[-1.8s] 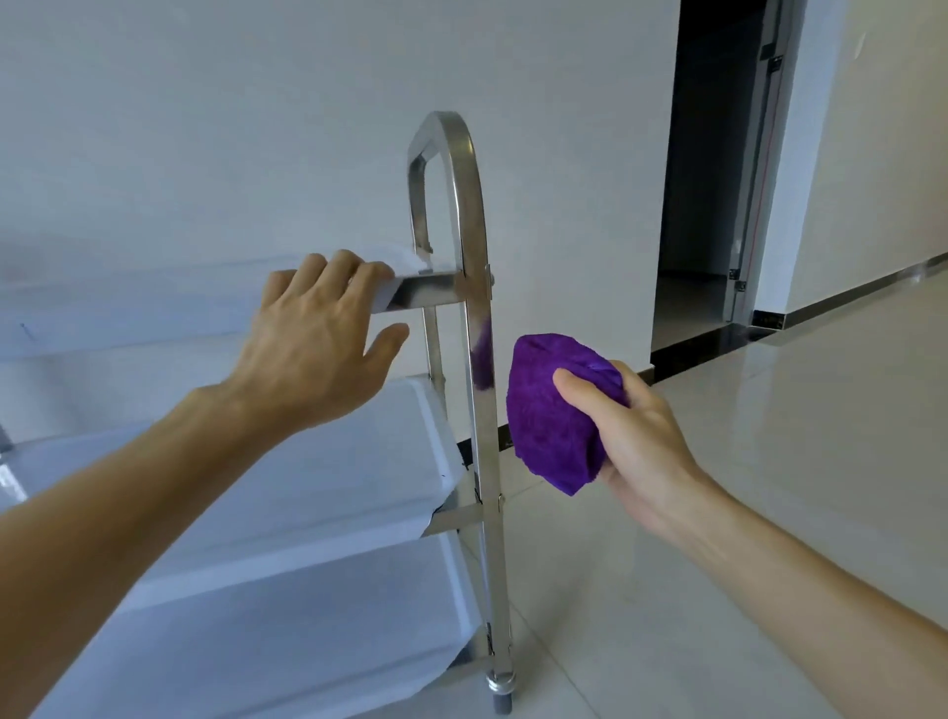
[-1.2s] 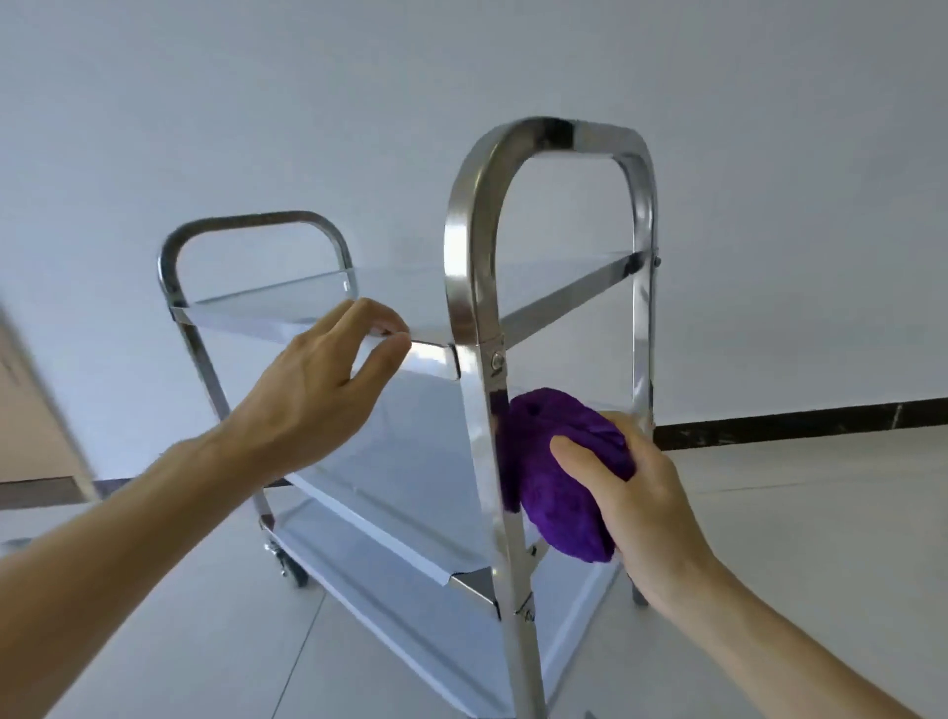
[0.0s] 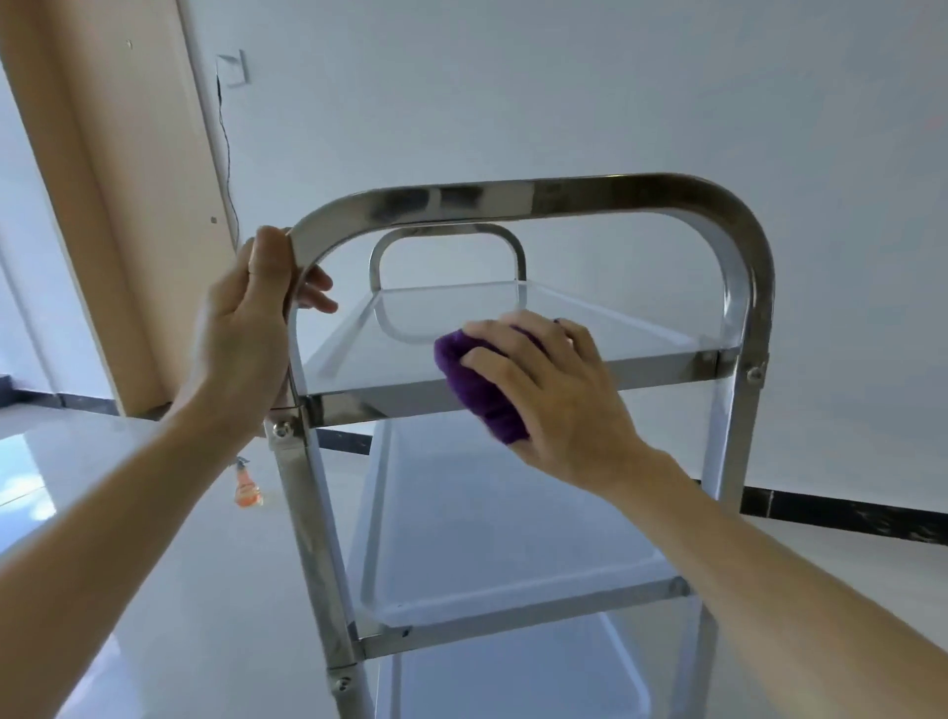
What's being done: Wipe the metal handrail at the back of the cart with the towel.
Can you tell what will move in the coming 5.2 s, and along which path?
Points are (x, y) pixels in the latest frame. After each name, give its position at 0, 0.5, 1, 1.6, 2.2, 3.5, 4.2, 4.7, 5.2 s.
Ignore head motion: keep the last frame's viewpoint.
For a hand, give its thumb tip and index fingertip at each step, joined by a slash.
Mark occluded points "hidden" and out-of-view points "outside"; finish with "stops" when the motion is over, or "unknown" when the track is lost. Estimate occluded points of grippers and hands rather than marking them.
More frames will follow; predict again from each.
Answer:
purple towel: (486, 383) (360, 385) (591, 357) (358, 198) (515, 176) (721, 208) (733, 374) (707, 473) (694, 545)
three-tier metal cart: (504, 489) (488, 490) (488, 497) (469, 490) (476, 476) (528, 458) (514, 468) (512, 479) (513, 495)
left hand: (268, 227)/(325, 247) (246, 224)/(310, 270) (249, 235)/(309, 278) (232, 241)/(286, 291) (231, 230)/(288, 290) (391, 151)/(379, 225) (490, 375)/(499, 332) (483, 413)/(488, 357) (490, 425)/(493, 359)
right hand: (492, 392)/(477, 344) (376, 396)/(346, 352) (600, 373)/(593, 328) (327, 262)/(317, 162) (479, 249)/(490, 130) (671, 240)/(736, 172) (670, 375)/(749, 329) (652, 460)/(712, 422) (650, 542)/(702, 499)

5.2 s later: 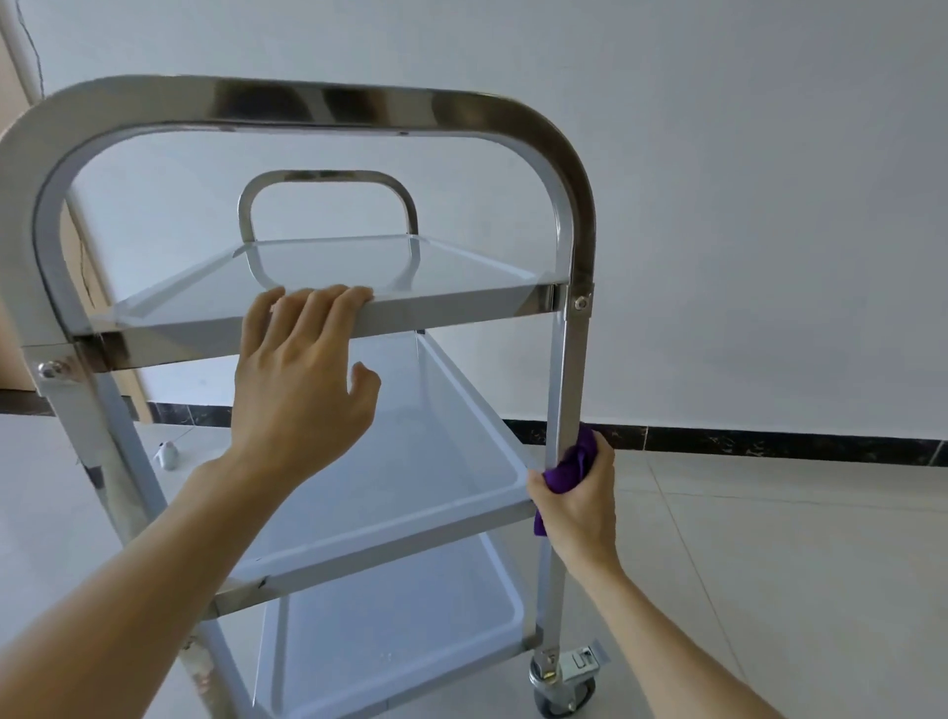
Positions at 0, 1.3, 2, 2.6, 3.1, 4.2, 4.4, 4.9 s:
purple towel: (567, 471) (574, 533) (551, 669) (568, 709) (448, 605) (269, 621) (198, 643) (318, 603)
three-tier metal cart: (385, 437) (329, 552) (311, 562) (299, 559) (255, 573) (219, 610) (229, 611) (200, 624)
left hand: (357, 367)/(357, 295) (382, 593)/(380, 567) (361, 618)/(369, 581) (352, 636)/(369, 584) (309, 655)/(334, 594) (16, 654)/outside stops
right hand: (529, 474)/(575, 430) (541, 536)/(577, 488) (508, 653)/(564, 624) (512, 697)/(555, 638) (387, 644)/(412, 537) (259, 686)/(241, 581) (208, 702)/(167, 608) (315, 668)/(298, 574)

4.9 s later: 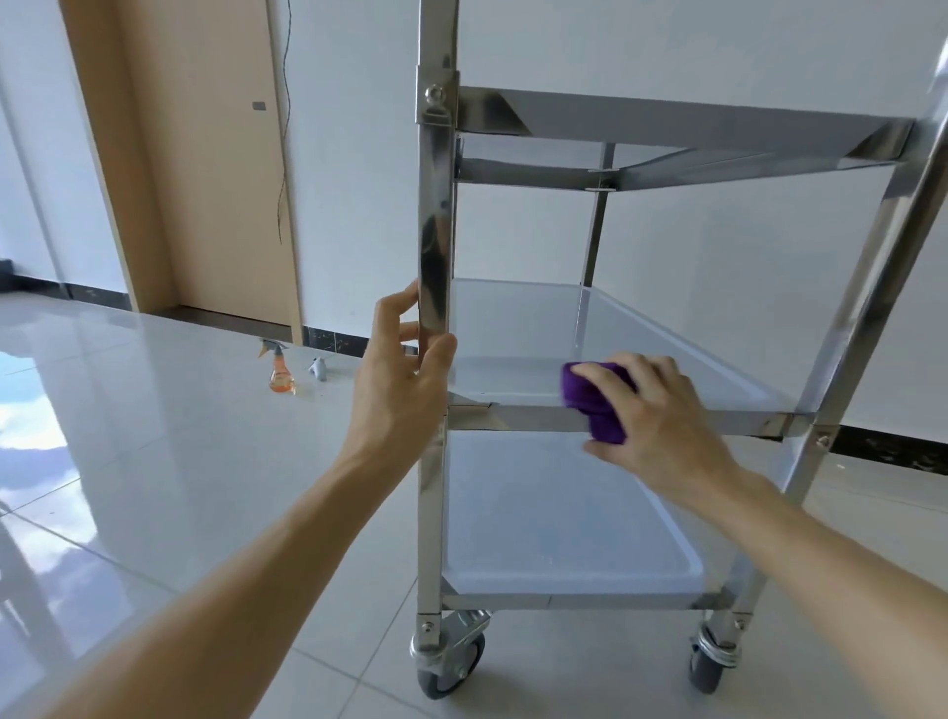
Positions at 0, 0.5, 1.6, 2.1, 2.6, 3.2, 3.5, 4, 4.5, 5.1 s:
purple towel: (598, 397) (518, 401) (470, 570) (569, 568) (475, 558) (638, 553) (620, 548) (779, 395) (890, 331) (870, 362)
three-tier metal cart: (570, 344) (582, 345) (554, 371) (548, 375) (554, 369) (564, 364) (567, 358) (593, 349) (591, 337) (578, 341)
left hand: (442, 336)/(424, 290) (447, 338)/(422, 285) (455, 482)/(419, 400) (453, 494)/(436, 415) (454, 507)/(444, 478) (458, 507)/(439, 483) (463, 514)/(414, 521) (611, 418)/(609, 406) (627, 452)/(617, 375) (533, 441)/(549, 384)
right hand: (588, 451)/(583, 371) (527, 440)/(510, 367) (460, 631)/(444, 538) (585, 622)/(554, 539) (486, 604)/(463, 532) (650, 593)/(620, 518) (625, 575)/(594, 520) (763, 422)/(758, 350) (881, 297)/(887, 280) (856, 329)/(833, 305)

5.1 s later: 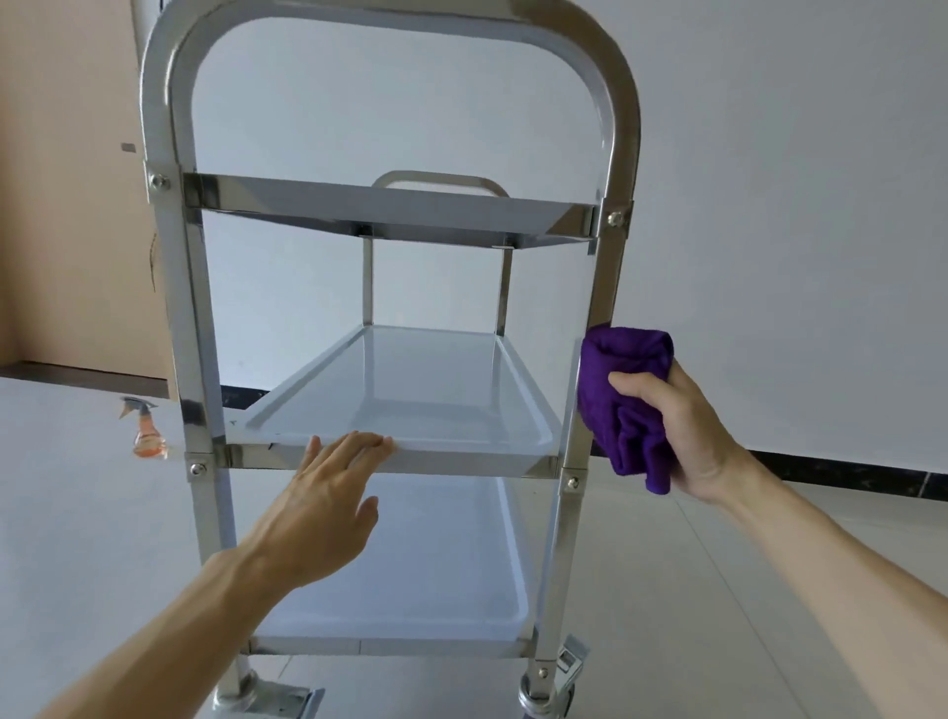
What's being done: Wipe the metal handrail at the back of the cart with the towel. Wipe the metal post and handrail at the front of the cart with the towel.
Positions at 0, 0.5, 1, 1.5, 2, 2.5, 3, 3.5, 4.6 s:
purple towel: (625, 403) (607, 428) (528, 428) (608, 225) (300, 143) (393, 178) (340, 167) (393, 179) (565, 204)
three-tier metal cart: (418, 393) (400, 408) (407, 420) (448, 386) (349, 392) (303, 387) (297, 386) (313, 401) (413, 356)
left hand: (375, 494)/(391, 435) (308, 481)/(342, 405) (291, 463)/(320, 414) (388, 251)/(446, 303) (130, 218)/(257, 314) (16, 226)/(145, 305) outside/(126, 298) outside/(102, 301) (349, 195)/(356, 184)
right hand: (611, 377)/(600, 358) (580, 407)/(555, 377) (500, 404)/(480, 366) (593, 176)/(612, 141) (245, 92)/(270, 62) (377, 232)/(374, 144) (345, 220)/(312, 131) (398, 201)/(384, 162) (567, 242)/(555, 189)

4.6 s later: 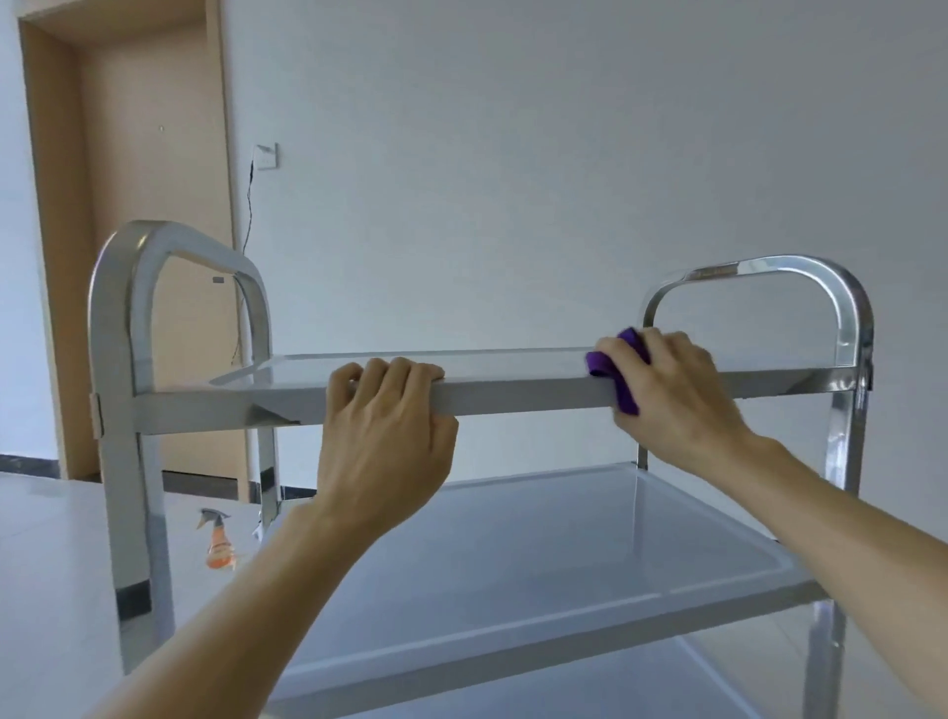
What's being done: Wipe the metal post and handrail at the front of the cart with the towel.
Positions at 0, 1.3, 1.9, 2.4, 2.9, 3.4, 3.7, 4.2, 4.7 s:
purple towel: (619, 369) (675, 370) (816, 386) (806, 603) (813, 572) (831, 641) outside outside outside
three-tier metal cart: (489, 556) (517, 548) (518, 531) (527, 552) (498, 575) (484, 599) (510, 604) (525, 611) (517, 609)
left hand: (425, 408)/(427, 383) (537, 364)/(535, 385) (663, 390)/(665, 373) (654, 399)/(663, 371) (660, 413)/(665, 371) (675, 651)/(671, 628) (669, 654)/(667, 649) (667, 653)/(665, 636) (667, 655)/(665, 640)
right hand: (625, 404)/(608, 357) (678, 408)/(669, 351) (795, 337)/(824, 336) (763, 558)/(808, 538) (782, 544)/(828, 509) (794, 602)/(829, 578) (774, 708)/(821, 668) outside outside

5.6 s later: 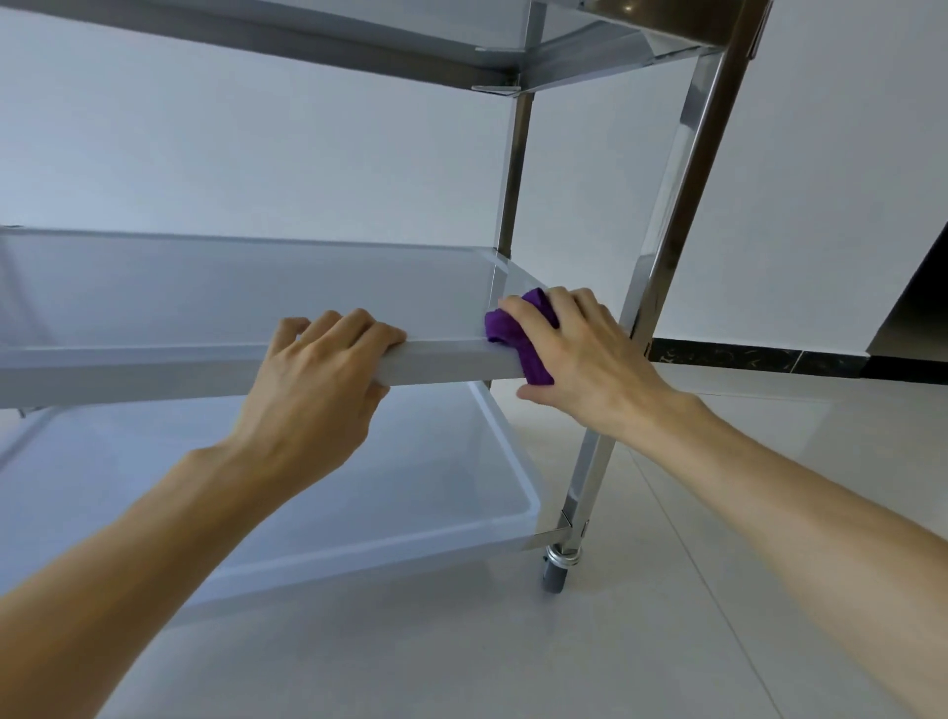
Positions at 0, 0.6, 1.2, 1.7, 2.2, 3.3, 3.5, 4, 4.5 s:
purple towel: (524, 332) (541, 328) (458, 346) (496, 359) (446, 355) (167, 371) (264, 372) (229, 378) (195, 371)
three-tier metal cart: (267, 304) (241, 300) (269, 304) (267, 302) (285, 306) (326, 303) (314, 303) (343, 306) (368, 304)
left hand: (372, 385)/(389, 344) (388, 384)/(402, 342) (405, 378)/(436, 314) (525, 375)/(471, 304) (421, 376)/(447, 304) (199, 402)/(186, 311) (271, 386)/(276, 327) (237, 378)/(242, 318) (194, 396)/(197, 318)
right hand: (518, 392)/(507, 300) (531, 393)/(527, 299) (439, 428)/(465, 263) (522, 418)/(525, 302) (569, 370)/(543, 326) (473, 387)/(434, 330) (470, 389)/(425, 335) (504, 383)/(461, 331) (341, 392)/(332, 323)

